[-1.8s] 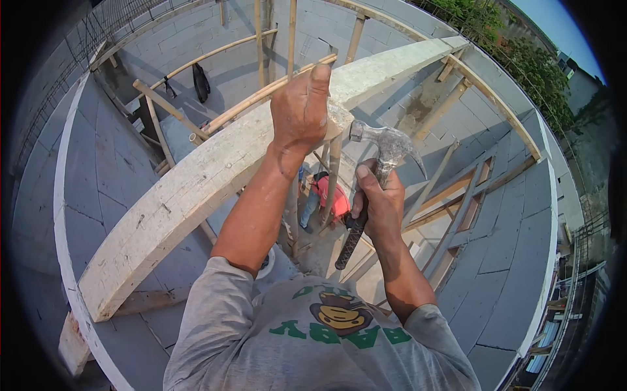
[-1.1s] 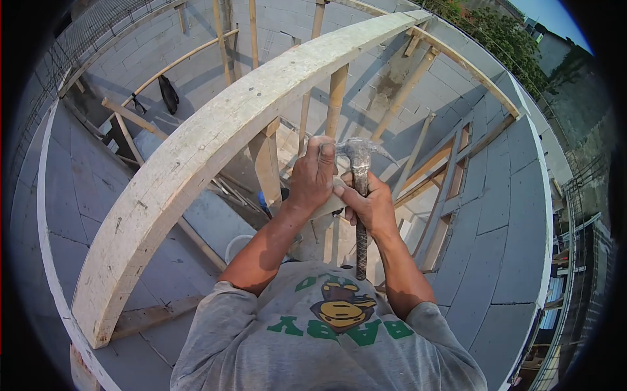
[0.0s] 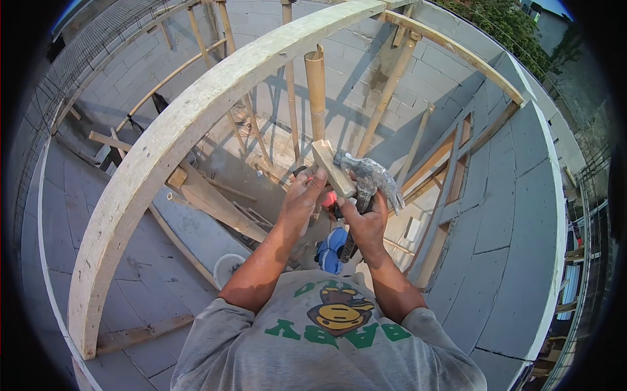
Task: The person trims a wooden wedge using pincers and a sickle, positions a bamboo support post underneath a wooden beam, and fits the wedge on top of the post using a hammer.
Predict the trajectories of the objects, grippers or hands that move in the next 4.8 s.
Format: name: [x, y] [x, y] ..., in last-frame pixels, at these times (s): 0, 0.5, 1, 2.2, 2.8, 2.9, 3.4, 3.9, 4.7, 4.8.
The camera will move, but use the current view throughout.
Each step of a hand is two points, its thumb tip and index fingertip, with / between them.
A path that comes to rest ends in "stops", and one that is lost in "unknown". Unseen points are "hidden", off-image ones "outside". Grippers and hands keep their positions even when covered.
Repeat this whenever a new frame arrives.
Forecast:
small wooden wedge block: [333, 168] [330, 153] [317, 134] [301, 83] [324, 59] [326, 57] [319, 59] [284, 101] [298, 98] [302, 92]
claw hammer with dark handle: [362, 200] [376, 189] [384, 178] [378, 125] [367, 66] [362, 70] [349, 78] [324, 113] [321, 123] [325, 119]
bamboo post with notched top: [317, 106] [317, 106] [317, 106] [317, 106] [340, 95] [335, 94] [314, 103] [276, 141] [275, 144] [283, 145]
left hand: [319, 168]/[329, 169] [314, 144]/[334, 139] [311, 125]/[316, 131] [297, 77]/[295, 82] [323, 51]/[318, 58] [324, 49]/[318, 57] [308, 50]/[308, 56] [270, 95]/[271, 96] [289, 87]/[284, 91] [296, 79]/[289, 85]
right hand: [341, 202]/[352, 183] [364, 184]/[364, 178] [374, 168]/[373, 171] [373, 102]/[370, 101] [356, 52]/[355, 53] [348, 56]/[349, 59] [334, 72]/[332, 70] [311, 119]/[308, 106] [311, 132]/[304, 114] [314, 127]/[309, 114]

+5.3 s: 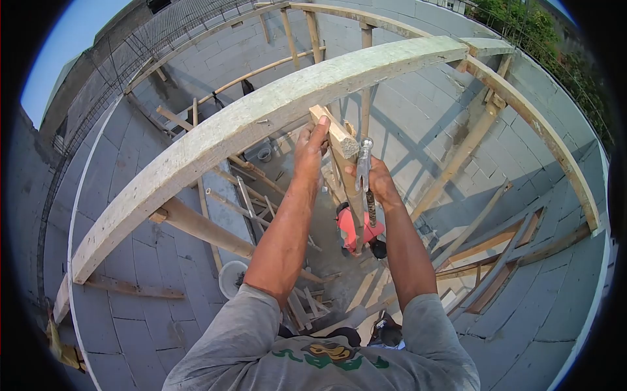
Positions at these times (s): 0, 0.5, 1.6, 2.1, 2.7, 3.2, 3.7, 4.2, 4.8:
small wooden wedge block: [334, 131] [351, 121] [375, 104] [386, 101] [392, 99] stops
claw hammer with dark handle: [366, 178] [384, 179] [398, 134] [411, 125] [416, 126] [417, 127] [443, 175] [424, 127] [423, 126]
bamboo post with notched top: [351, 186] [360, 177] [374, 171] [382, 157] [384, 149] [381, 150] [386, 154] stops
left hand: [321, 119]/[324, 120] [343, 111]/[333, 114] [375, 98]/[356, 104] [377, 97]/[374, 96] [381, 95]/[388, 92] [380, 94]/[387, 91] [382, 93]/[388, 90] [382, 93]/[386, 90] [377, 96]/[375, 88]
right hand: [345, 168]/[349, 160] [370, 154]/[384, 142] [379, 119]/[391, 107] [391, 111]/[400, 102] [396, 110]/[404, 101] [398, 111]/[407, 99] [430, 150]/[438, 143] [403, 111]/[413, 106] [402, 113]/[413, 106]

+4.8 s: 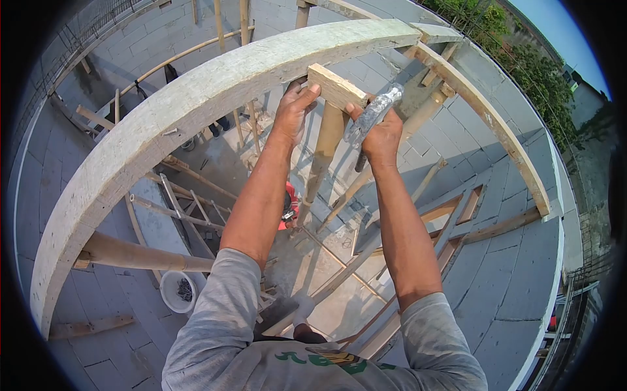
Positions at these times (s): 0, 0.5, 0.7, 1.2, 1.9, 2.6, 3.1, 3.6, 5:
small wooden wedge block: [338, 88] [338, 88] [338, 88] [336, 89] [335, 89] [347, 99] [239, 279] [181, 303] [190, 281]
claw hammer with dark handle: [372, 122] [369, 123] [367, 127] [350, 149] [387, 212] [386, 306] [318, 340] [205, 364] [223, 301]
left hand: [317, 85]/[313, 74] [322, 88]/[311, 75] [322, 87]/[310, 74] [321, 87]/[309, 72] [319, 86]/[312, 74] [334, 98]/[313, 80] [235, 280]/[226, 271] [176, 303]/[171, 296] [186, 281]/[181, 278]
right hand: [348, 107]/[361, 98] [348, 107]/[360, 98] [348, 109]/[358, 97] [336, 126]/[341, 118] [370, 191]/[381, 176] [364, 277]/[368, 270] [322, 328]/[330, 328] [259, 362]/[262, 362] [220, 306]/[221, 304]

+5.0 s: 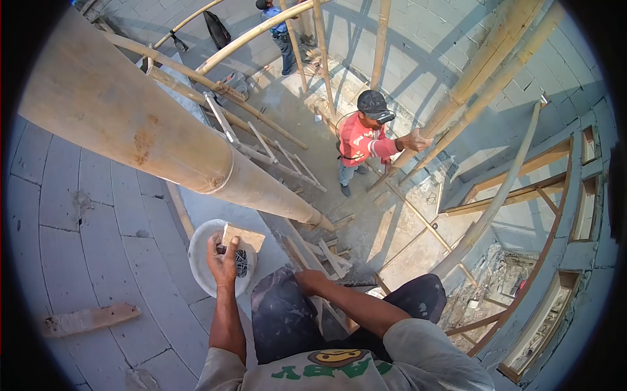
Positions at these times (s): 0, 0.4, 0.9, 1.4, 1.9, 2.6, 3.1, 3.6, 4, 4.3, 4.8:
small wooden wedge block: [243, 239] [239, 248] [265, 253] [289, 253] [285, 254] [270, 261] [256, 261] [244, 247] [251, 251] [252, 252] [256, 256]
claw hammer with dark handle: [345, 284] [291, 274] [281, 281] stops
left hand: [235, 239]/[224, 233] [233, 250]/[223, 243] [260, 255]/[250, 248] [286, 257]/[277, 249] [283, 257]/[275, 251] [273, 266]/[264, 257] [255, 265]/[245, 257] [247, 252]/[237, 246] [257, 258]/[249, 251] [257, 258]/[249, 251] [260, 263]/[252, 256]
right hand: [300, 285]/[302, 281] [275, 306]/[274, 302] [315, 277]/[313, 270] [334, 145]/[339, 123] [340, 274]/[344, 263] [349, 281]/[353, 271] [351, 281]/[356, 272] [362, 285]/[366, 276] [346, 279]/[349, 270] [331, 273]/[334, 263] [332, 271]/[334, 260]

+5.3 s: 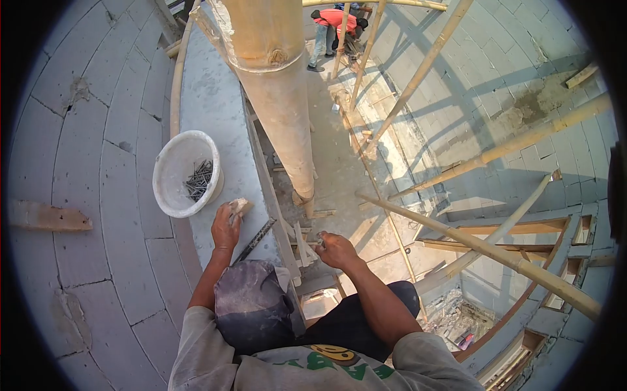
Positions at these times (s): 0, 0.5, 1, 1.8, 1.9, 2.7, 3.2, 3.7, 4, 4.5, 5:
left hand: [238, 215]/[234, 204] [239, 215]/[233, 203] [237, 219]/[233, 206] [242, 228]/[240, 216] [242, 227]/[239, 214] [239, 216]/[235, 205] [240, 216]/[235, 206] [240, 217]/[235, 205] [239, 216]/[234, 205] [240, 217]/[234, 206] [237, 211]/[231, 201]

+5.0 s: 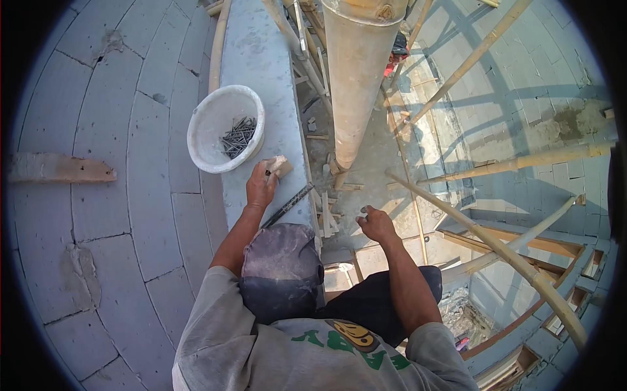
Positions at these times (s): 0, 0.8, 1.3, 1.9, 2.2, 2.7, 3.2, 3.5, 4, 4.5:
small wooden wedge block: [280, 166] [307, 194] [311, 196] [278, 175] [273, 177] [283, 176] [285, 178] stops
curved sickle: hidden [376, 178] [376, 178] [379, 198] [378, 200] [367, 195] [290, 189] [280, 160] [275, 161] [275, 166]
left hand: [277, 172]/[271, 161] [302, 186]/[313, 194] [307, 208]/[306, 180] [278, 186]/[271, 171] [275, 188]/[267, 173] [285, 186]/[277, 172] stops
right hand: [358, 220]/[365, 210] [314, 210]/[313, 176] [313, 199]/[321, 182] [396, 198]/[398, 208] [386, 210]/[388, 215] [392, 238]/[398, 247] [314, 242]/[323, 226] [306, 197]/[317, 187] [302, 200]/[313, 190] [305, 201]/[315, 197]

